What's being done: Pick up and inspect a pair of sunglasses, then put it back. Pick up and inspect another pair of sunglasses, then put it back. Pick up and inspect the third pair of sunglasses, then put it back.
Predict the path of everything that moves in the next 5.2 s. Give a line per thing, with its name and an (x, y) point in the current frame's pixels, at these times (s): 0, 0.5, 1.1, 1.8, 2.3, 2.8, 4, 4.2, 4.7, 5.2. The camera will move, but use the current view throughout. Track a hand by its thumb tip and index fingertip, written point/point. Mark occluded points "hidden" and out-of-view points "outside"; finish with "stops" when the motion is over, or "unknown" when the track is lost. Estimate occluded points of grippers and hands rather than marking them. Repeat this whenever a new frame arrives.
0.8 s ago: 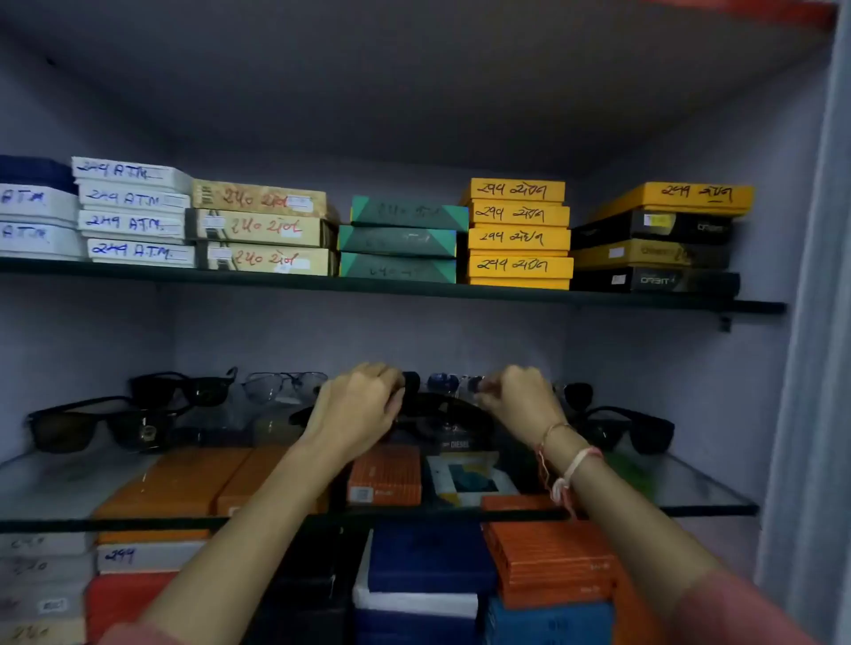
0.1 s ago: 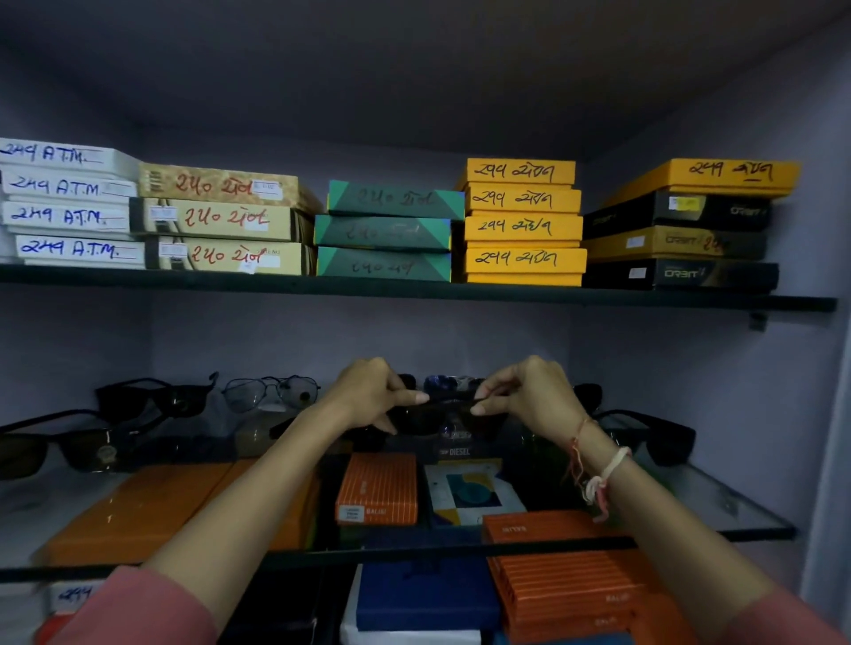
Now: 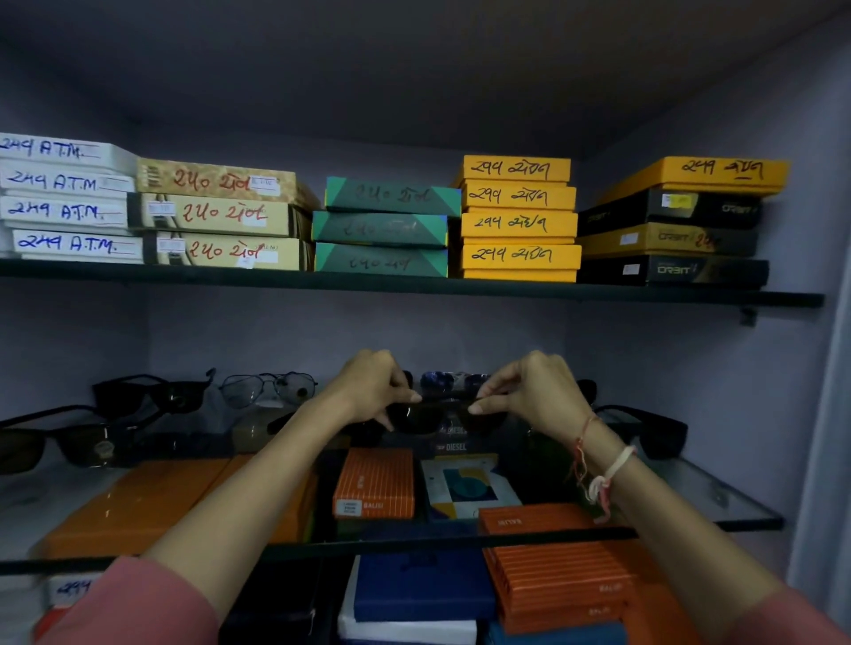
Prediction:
dark sunglasses with brownish lenses: (447, 415) (486, 402) (488, 433) stops
black sunglasses with blue-black lenses: hidden hidden hidden (366, 423) (349, 358) (336, 365) (374, 408) (379, 422) (374, 431) (374, 431)
dark sunglasses with amber lenses: (287, 424) (287, 424) (287, 424) (287, 424) (287, 424) (287, 424) (287, 424) (287, 424) (287, 426) (264, 398)
left hand: (419, 398)/(411, 402) (452, 374)/(437, 377) (452, 406)/(428, 404) (338, 427)/(328, 429) (330, 391)/(329, 391) (328, 356)/(334, 379) (328, 379)/(310, 390) (331, 399)/(312, 403) (319, 397)/(308, 416) (261, 400)/(259, 383)
right hand: (465, 407)/(479, 398) (528, 377)/(536, 376) (541, 399)/(551, 391) (411, 390)/(417, 381) (351, 350)/(362, 346) (356, 392)/(360, 373) (416, 375)/(430, 377) (422, 389)/(441, 394) (418, 404)/(435, 409) (410, 387)/(415, 390)

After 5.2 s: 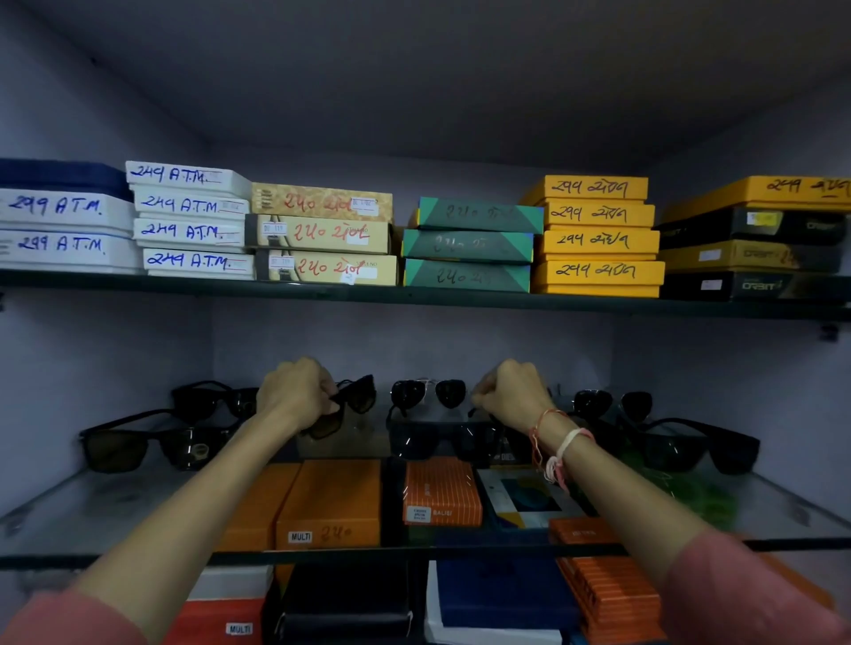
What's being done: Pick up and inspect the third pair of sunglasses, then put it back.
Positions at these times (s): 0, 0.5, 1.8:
dark sunglasses with amber lenses: (338, 406) (374, 403) (303, 439)
left hand: (336, 407)/(331, 391) (363, 397)/(365, 385) (276, 422)/(256, 413)
right hand: (477, 397)/(480, 400) (405, 381)/(415, 385) (357, 415)/(377, 409)

